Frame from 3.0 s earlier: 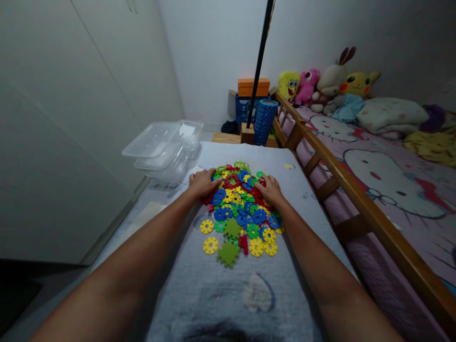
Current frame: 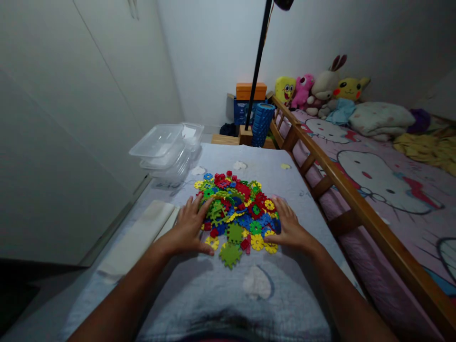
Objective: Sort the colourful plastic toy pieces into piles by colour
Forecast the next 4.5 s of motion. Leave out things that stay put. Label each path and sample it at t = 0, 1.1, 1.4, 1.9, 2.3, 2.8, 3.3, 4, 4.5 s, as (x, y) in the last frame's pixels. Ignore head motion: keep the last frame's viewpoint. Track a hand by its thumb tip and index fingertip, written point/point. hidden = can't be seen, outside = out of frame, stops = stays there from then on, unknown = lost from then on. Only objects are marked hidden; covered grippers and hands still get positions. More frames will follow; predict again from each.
pile of colourful plastic toy pieces: (235, 209) (234, 204) (233, 203) (230, 199) (234, 202) (234, 204) (234, 204) (231, 209) (231, 209)
left hand: (214, 252)/(213, 200) (222, 212)/(218, 189) (211, 190)/(203, 180) (217, 177)/(220, 176) unknown
right hand: (264, 238)/(269, 200) (253, 218)/(263, 196) (246, 245)/(259, 209) (243, 205)/(248, 185) (260, 187)/(262, 179) (255, 187)/(254, 181) unknown

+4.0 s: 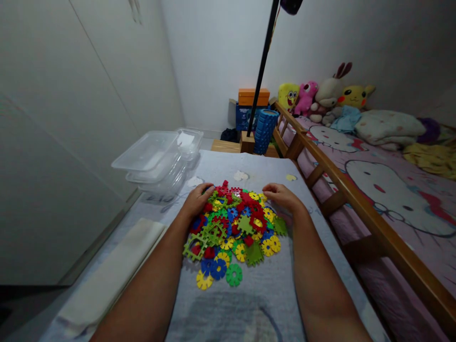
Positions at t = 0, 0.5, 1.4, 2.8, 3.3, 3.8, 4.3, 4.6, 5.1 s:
red square frame piece: hidden (246, 197) (257, 173) (248, 170) stops
small red block: (225, 184) (225, 184) (225, 184) (225, 184) (225, 184) (225, 181) (240, 170) (238, 170) (236, 169)
right hand: (263, 193)/(262, 192) (252, 209)/(252, 202) (258, 174)/(261, 170) (252, 181)/(244, 175) (232, 182)/(230, 174) (230, 186)/(225, 179) (242, 171)/(241, 170) (243, 173)/(238, 170) (248, 203)/(243, 192)

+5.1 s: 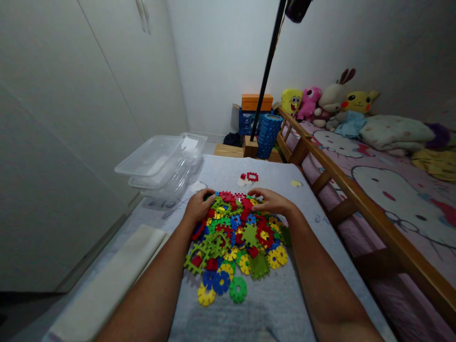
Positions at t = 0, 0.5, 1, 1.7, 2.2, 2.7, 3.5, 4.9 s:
red toothed square tile: (247, 202) (246, 187) (249, 175) stops
red perforated toothed tile: (240, 197) (240, 197) (240, 197) (239, 197) (249, 187) (268, 173) (256, 176) (254, 175)
small red block: hidden hidden hidden hidden hidden hidden (234, 201) (257, 182)
right hand: (252, 210)/(247, 198) (248, 197)/(246, 190) (252, 181)/(250, 174) (243, 198)/(238, 193) (254, 188)/(255, 185) (268, 180)/(270, 179) (257, 190)/(256, 180) (255, 186)/(256, 183)

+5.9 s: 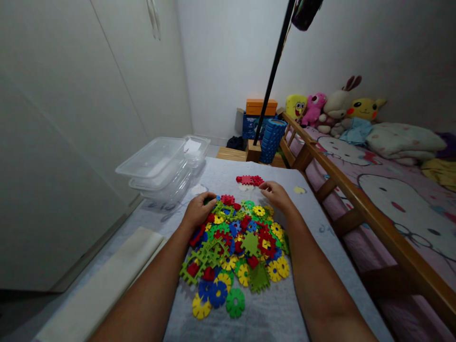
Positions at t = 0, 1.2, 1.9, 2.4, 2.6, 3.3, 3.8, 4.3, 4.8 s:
small red block: (237, 207) (260, 190) (257, 186) stops
small red block: hidden (231, 201) (231, 201) (231, 201) (231, 202) (270, 182) (267, 186) (258, 189) (261, 186)
right hand: (262, 192)/(258, 191) (265, 192)/(261, 191) (262, 198)/(254, 193) (237, 205)/(225, 196) (236, 207)/(224, 201) (271, 194)/(267, 179) (270, 196)/(265, 183) (258, 196)/(253, 196) (250, 205)/(244, 201)

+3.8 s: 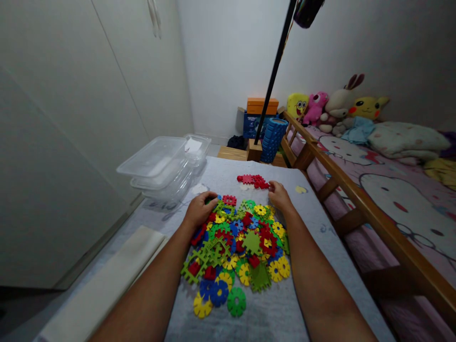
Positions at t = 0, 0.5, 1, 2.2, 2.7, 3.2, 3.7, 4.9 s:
small red block: (268, 185) (259, 188) (262, 186) (262, 186) (262, 186) hidden hidden hidden
green triangle piece: (247, 205) (247, 205) (246, 204) (292, 184) stops
red toothed square tile: (229, 200) (229, 200) (229, 200) (229, 200) (229, 200) (229, 200) (229, 200) (254, 183)
right hand: (271, 195)/(266, 183) (259, 196)/(254, 195) (250, 204)/(245, 201) (292, 190)/(293, 188) (286, 193)/(286, 185) (258, 197)/(255, 189) (255, 194)/(254, 189) (257, 190)/(257, 187)

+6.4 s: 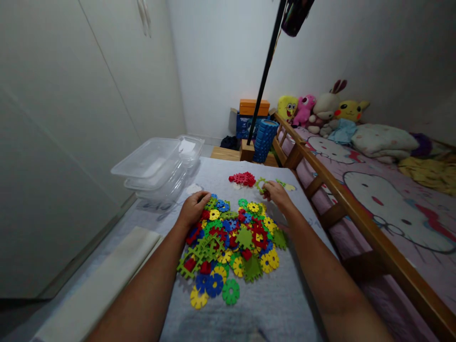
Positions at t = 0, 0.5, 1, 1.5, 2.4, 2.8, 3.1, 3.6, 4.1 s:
green square frame piece: (261, 185) (279, 183) stops
green square frame piece: hidden hidden (231, 216) (232, 212) (265, 185) (289, 186) stops
left hand: (212, 196)/(212, 199) (212, 198)/(212, 199) (212, 198)/(212, 199) (198, 189)/(205, 191) (196, 187)/(204, 190) (195, 185)/(207, 190) (200, 189)/(208, 191) (204, 194)/(206, 193) (209, 196)/(209, 195)
right hand: (263, 187)/(262, 190) (280, 184)/(281, 183) (283, 190)/(281, 186) (231, 204)/(229, 202) (269, 189)/(271, 186) (292, 188)/(293, 186) (287, 187)/(286, 186) (291, 208)/(289, 205) (280, 224)/(276, 222)

